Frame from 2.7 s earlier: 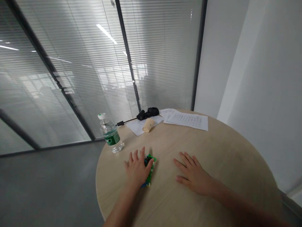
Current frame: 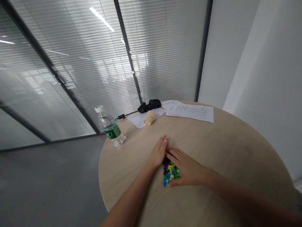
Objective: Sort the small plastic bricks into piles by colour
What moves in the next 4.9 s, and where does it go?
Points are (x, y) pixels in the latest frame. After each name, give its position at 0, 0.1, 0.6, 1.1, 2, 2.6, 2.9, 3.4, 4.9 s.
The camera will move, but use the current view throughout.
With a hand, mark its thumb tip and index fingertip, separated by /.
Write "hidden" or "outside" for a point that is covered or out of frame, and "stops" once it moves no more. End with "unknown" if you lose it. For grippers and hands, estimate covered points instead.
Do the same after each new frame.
small green brick: hidden hidden hidden hidden hidden (178, 157) (174, 152) (166, 147) (164, 146)
left hand: (165, 140)/(167, 137) (165, 142)/(168, 137) (170, 150)/(176, 145) (171, 157)/(176, 159) (173, 152)/(175, 155) (174, 156)/(174, 159) (178, 154)/(177, 151) (165, 148)/(165, 147) (163, 148)/(165, 147)
right hand: (170, 188)/(164, 153) (170, 189)/(163, 157) (177, 167)/(171, 163) (179, 168)/(178, 169) (183, 171)/(178, 170) (180, 160)/(181, 160) (176, 154)/(178, 153) (182, 161)/(183, 160) (179, 151)/(178, 150)

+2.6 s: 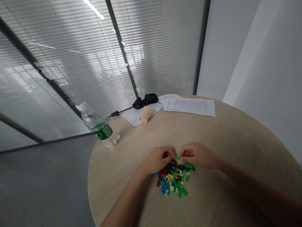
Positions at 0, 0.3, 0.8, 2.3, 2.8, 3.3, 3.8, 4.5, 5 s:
small green brick: (178, 158) (173, 153) (165, 147) (162, 146) hidden hidden hidden hidden hidden
small green brick: hidden hidden hidden (182, 154) (174, 151) (162, 147) (156, 147) stops
small blue brick: hidden hidden hidden hidden hidden hidden hidden (174, 152) (165, 145)
left hand: (173, 157)/(173, 161) (178, 156)/(177, 151) (163, 148)/(163, 147) (161, 149)/(164, 146) (175, 153)/(174, 149) (162, 147)/(164, 145) (159, 146)/(161, 146) (173, 152)/(173, 153) (164, 146)/(164, 144)
right hand: (181, 161)/(181, 162) (175, 155)/(178, 154) (183, 163)/(184, 162) (179, 151)/(177, 150) (175, 149)/(176, 146) (176, 156)/(170, 158) (177, 158)/(176, 161) (175, 153)/(174, 150) (177, 151)/(174, 151)

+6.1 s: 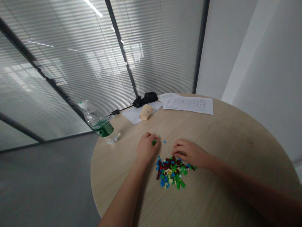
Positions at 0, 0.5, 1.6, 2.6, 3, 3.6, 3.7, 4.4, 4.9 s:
small dark brown brick: hidden (174, 148) (175, 140) stops
small dark brown brick: hidden hidden hidden hidden (177, 157) (177, 141) (177, 142) (177, 142) hidden
left hand: (157, 141)/(158, 140) (173, 150)/(172, 148) (158, 143)/(159, 141) (159, 142)/(161, 140) (161, 143)/(164, 141) (170, 154)/(173, 155) (170, 154)/(173, 156) (166, 158)/(168, 159) (169, 160)/(168, 160)
right hand: (174, 155)/(173, 157) (175, 148)/(175, 149) (176, 141)/(175, 142) (174, 160)/(171, 160) (174, 157)/(176, 158) (176, 140)/(179, 142) (176, 140)/(179, 142) (178, 141)/(176, 141) (177, 143)/(176, 144)

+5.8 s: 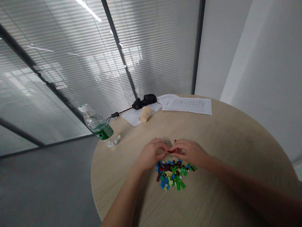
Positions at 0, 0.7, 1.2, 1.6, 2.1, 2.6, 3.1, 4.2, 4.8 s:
dark brown brick: (170, 152) (176, 143) stops
left hand: (167, 152)/(168, 153) (162, 157)/(163, 157) (159, 158)/(162, 157) (160, 160)/(162, 160) (164, 146)/(164, 147) (164, 144)/(165, 142) (155, 142)/(156, 140) (152, 143)/(152, 144) (153, 145)/(151, 143)
right hand: (172, 155)/(170, 153) (179, 145)/(177, 143) (177, 143)/(174, 143) (177, 149)/(173, 149) (176, 146)/(173, 147) (174, 153)/(170, 155) (177, 149)/(174, 150) (176, 147)/(173, 144) (181, 155)/(178, 157)

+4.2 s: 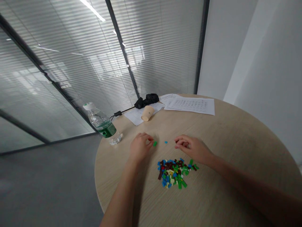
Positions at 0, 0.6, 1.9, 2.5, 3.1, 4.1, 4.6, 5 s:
small blue brick: hidden (182, 160) (176, 148) (166, 143) stops
small dark brown brick: hidden hidden hidden hidden hidden hidden (177, 157) (180, 142)
left hand: (154, 141)/(154, 143) (155, 144)/(153, 142) (175, 149)/(176, 147) (164, 144)/(164, 144) (166, 145)/(167, 140) (167, 145)/(168, 145) (167, 146)/(169, 146) (169, 155)/(174, 156)
right hand: (178, 146)/(175, 143) (183, 154)/(180, 156) (178, 151)/(176, 142) (179, 146)/(175, 141) (176, 158)/(175, 161) (176, 161)/(175, 162) (178, 155)/(177, 157) (182, 143)/(181, 144)

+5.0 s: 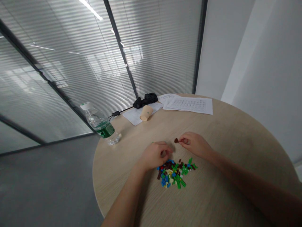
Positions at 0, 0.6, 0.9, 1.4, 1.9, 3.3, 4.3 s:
left hand: (167, 155)/(172, 156) (168, 159)/(172, 161) (168, 160)/(170, 161) (164, 151)/(165, 152) (162, 145)/(162, 146) (166, 145)/(167, 144) (160, 157)/(163, 158)
right hand: (181, 143)/(179, 143) (180, 143)/(179, 144) (180, 142)/(179, 141) (182, 141)/(179, 141) (179, 154)/(178, 157) (182, 140)/(181, 141) (173, 161)/(170, 162)

